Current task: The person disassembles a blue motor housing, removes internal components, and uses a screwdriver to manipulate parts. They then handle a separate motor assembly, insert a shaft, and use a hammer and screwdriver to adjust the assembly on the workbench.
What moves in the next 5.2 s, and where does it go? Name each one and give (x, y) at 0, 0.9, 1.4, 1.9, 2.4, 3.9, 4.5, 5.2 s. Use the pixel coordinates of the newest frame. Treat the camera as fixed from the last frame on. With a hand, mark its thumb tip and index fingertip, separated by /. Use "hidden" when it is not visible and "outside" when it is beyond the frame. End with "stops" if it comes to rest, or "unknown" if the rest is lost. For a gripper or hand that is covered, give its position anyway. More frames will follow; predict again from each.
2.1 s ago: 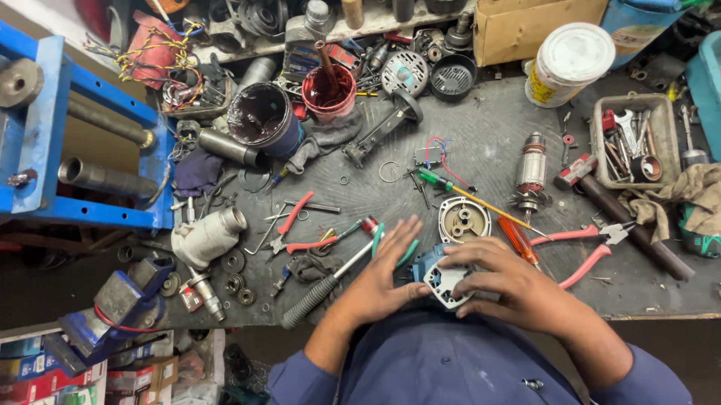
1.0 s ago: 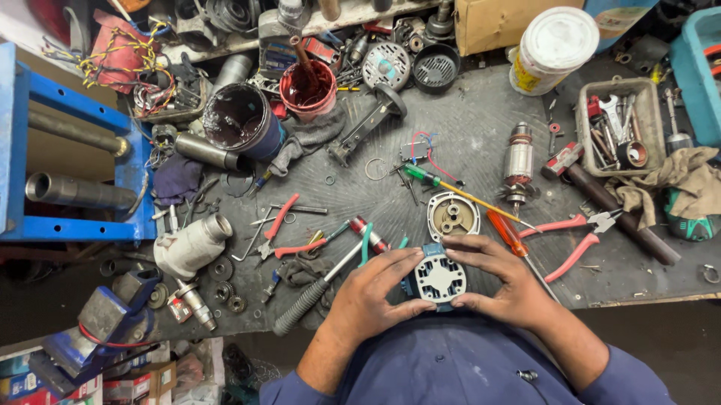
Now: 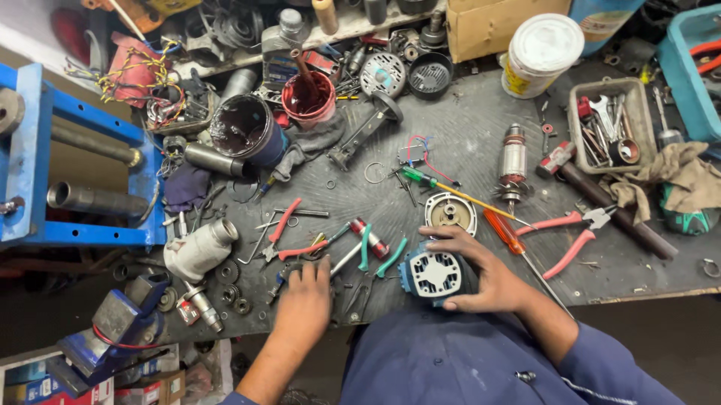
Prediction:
red-headed mallet with black grip: (341, 263) (380, 295) (378, 297) (379, 291) (323, 259) (317, 265) stops
left hand: (320, 288)/(320, 259) (354, 333)/(376, 291) (365, 322)/(378, 284) (351, 323)/(374, 288) (315, 284)/(304, 256) (399, 200)/(396, 198) (401, 193)/(392, 188) (440, 278)/(440, 266)
right hand: (446, 308)/(428, 250) (434, 305)/(418, 249) (434, 310)/(418, 245) (434, 311)/(420, 253) (436, 309)/(436, 252) (475, 213)/(468, 202) (466, 221)/(466, 207) (457, 269)/(454, 259)

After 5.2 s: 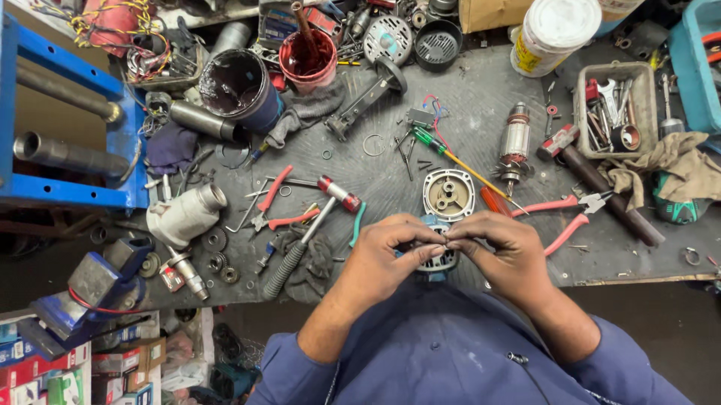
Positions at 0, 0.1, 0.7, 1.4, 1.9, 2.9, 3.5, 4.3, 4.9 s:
left hand: (438, 253)/(439, 241) (420, 250)/(420, 239) (418, 264)/(415, 254) (423, 253)/(427, 241) (429, 253)/(427, 241) (428, 258)/(417, 243) (422, 258)/(416, 250) (423, 251)/(409, 257) (418, 259)/(415, 249)
right hand: (454, 245)/(453, 235) (461, 249)/(459, 237) (474, 256)/(467, 244) (463, 252)/(468, 243) (465, 252)/(470, 240) (457, 245)/(467, 239) (446, 254)/(471, 252) (438, 268)/(443, 239) (435, 278)/(441, 233)

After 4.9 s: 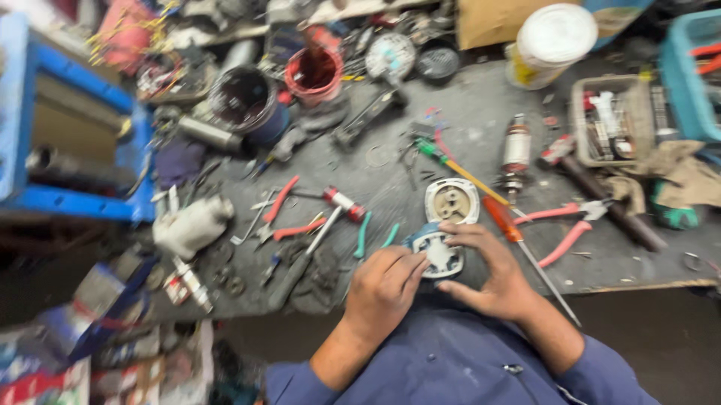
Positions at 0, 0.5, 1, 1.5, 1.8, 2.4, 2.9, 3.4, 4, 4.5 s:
long screwdriver with red-orange handle: (501, 218) (501, 218) (503, 214) (453, 300) (401, 340) (432, 302) (504, 333) (515, 287) (580, 271) (548, 283)
left hand: (424, 265)/(421, 256) (426, 267)/(420, 258) (386, 251)/(384, 233) (441, 322)/(439, 223) (366, 379)/(362, 303) (426, 357)/(428, 316) outside/(485, 314) (482, 333)/(501, 301) (551, 256)/(553, 273) (536, 256)/(529, 292)
right hand: (441, 286)/(446, 240) (497, 240)/(519, 222) (514, 242)/(523, 226) (445, 303)/(447, 271) (430, 277)/(438, 221) (415, 268)/(430, 213) (414, 266)/(422, 216) (422, 268)/(416, 238) (421, 258)/(413, 232) (423, 260)/(416, 238)

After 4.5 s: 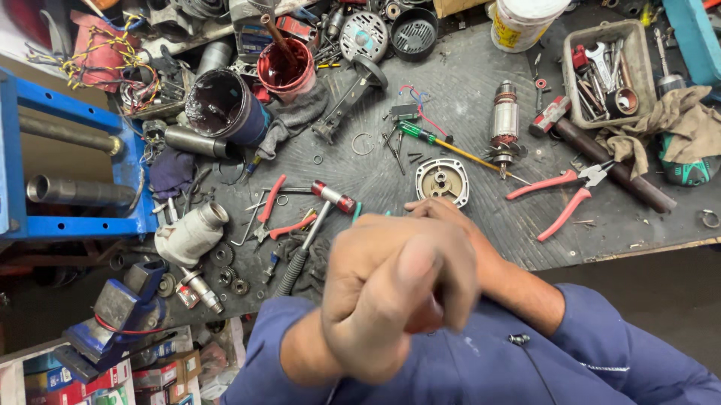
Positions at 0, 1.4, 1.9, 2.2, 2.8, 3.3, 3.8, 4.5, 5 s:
blue motor housing with white end cap: hidden hidden hidden (439, 239) (443, 233) (446, 227) (456, 233) (429, 244) (427, 239)
long screwdriver with red-orange handle: (426, 313) (410, 276) (421, 259) (431, 240) (412, 273) hidden hidden hidden (383, 266)
left hand: (450, 266)/(473, 293) (402, 263)/(427, 240) (449, 281)/(453, 244) (432, 235)/(445, 215) (443, 287)/(443, 252) (389, 212)/(414, 203) (411, 276)/(443, 262) (426, 232)/(438, 248) (379, 252)/(403, 257)
right hand: (414, 246)/(405, 225) (407, 252)/(411, 208) (412, 243)/(410, 207) (414, 250)/(419, 199) (420, 239)/(433, 197) (411, 242)/(444, 187) (413, 242)/(450, 180) (416, 259)/(431, 205) (443, 245)/(443, 238)

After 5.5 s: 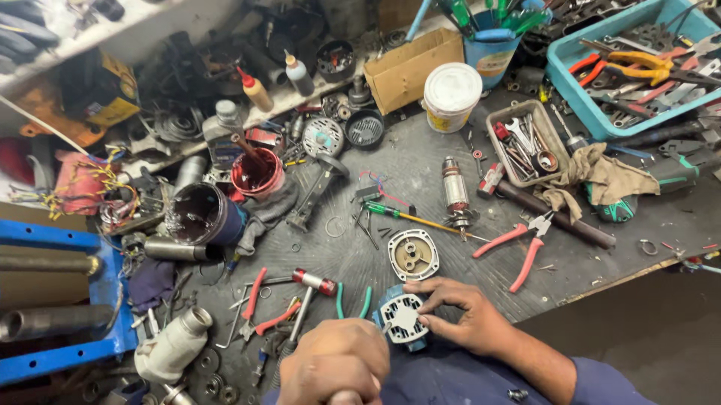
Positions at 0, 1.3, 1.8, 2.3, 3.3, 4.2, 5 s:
long screwdriver with red-orange handle: hidden (349, 369) (343, 362) (368, 391) (442, 397) (442, 367) (461, 362)
left hand: (342, 395)/(363, 374) (400, 365)/(302, 371) (392, 362)/(303, 356) outside/(370, 354) (447, 355)/(480, 332) (416, 337)/(453, 317) (504, 395)/(475, 330)
right hand: (423, 321)/(424, 313) (427, 319)/(422, 306) (424, 318)/(421, 308) (426, 316)/(422, 304) (421, 322)/(416, 294) (426, 337)/(411, 292) (419, 319)/(416, 286)

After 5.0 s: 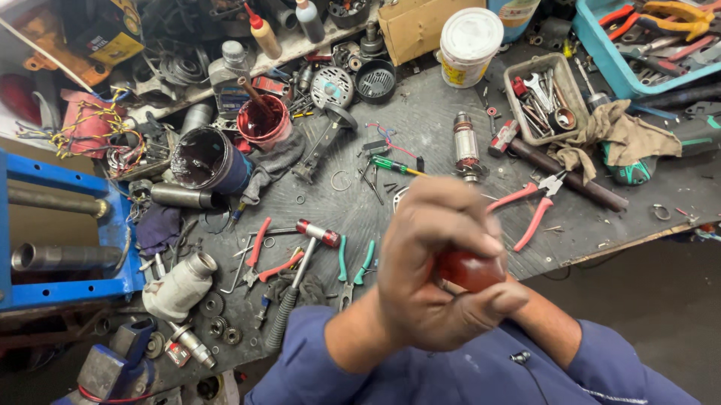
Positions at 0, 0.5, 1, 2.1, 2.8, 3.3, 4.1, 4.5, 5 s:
blue motor housing with white end cap: hidden hidden hidden hidden hidden (420, 276) (408, 262) stops
long screwdriver with red-orange handle: (467, 270) (451, 269) (466, 264) (469, 236) (428, 225) (406, 219) (292, 240) (288, 235) (288, 235)
dark gray greasy rag: (296, 300) (296, 300) (296, 300) (296, 300) (296, 300) (296, 300) (296, 300) (300, 326) (275, 317)
left hand: (511, 298)/(484, 241) (465, 255)/(510, 236) (488, 261)/(487, 228) (451, 252)/(471, 242) (460, 266)/(471, 252) (438, 243)/(439, 213) (284, 287)/(281, 271) (311, 328)/(315, 309) (208, 387)/(281, 337)
right hand: (422, 269)/(420, 239) (422, 275)/(416, 243) (422, 281)/(413, 250) (430, 272)/(420, 233) (413, 286)/(398, 262) (416, 299)/(419, 241) (418, 273)/(429, 243) (322, 342)/(306, 322) outside/(215, 362)

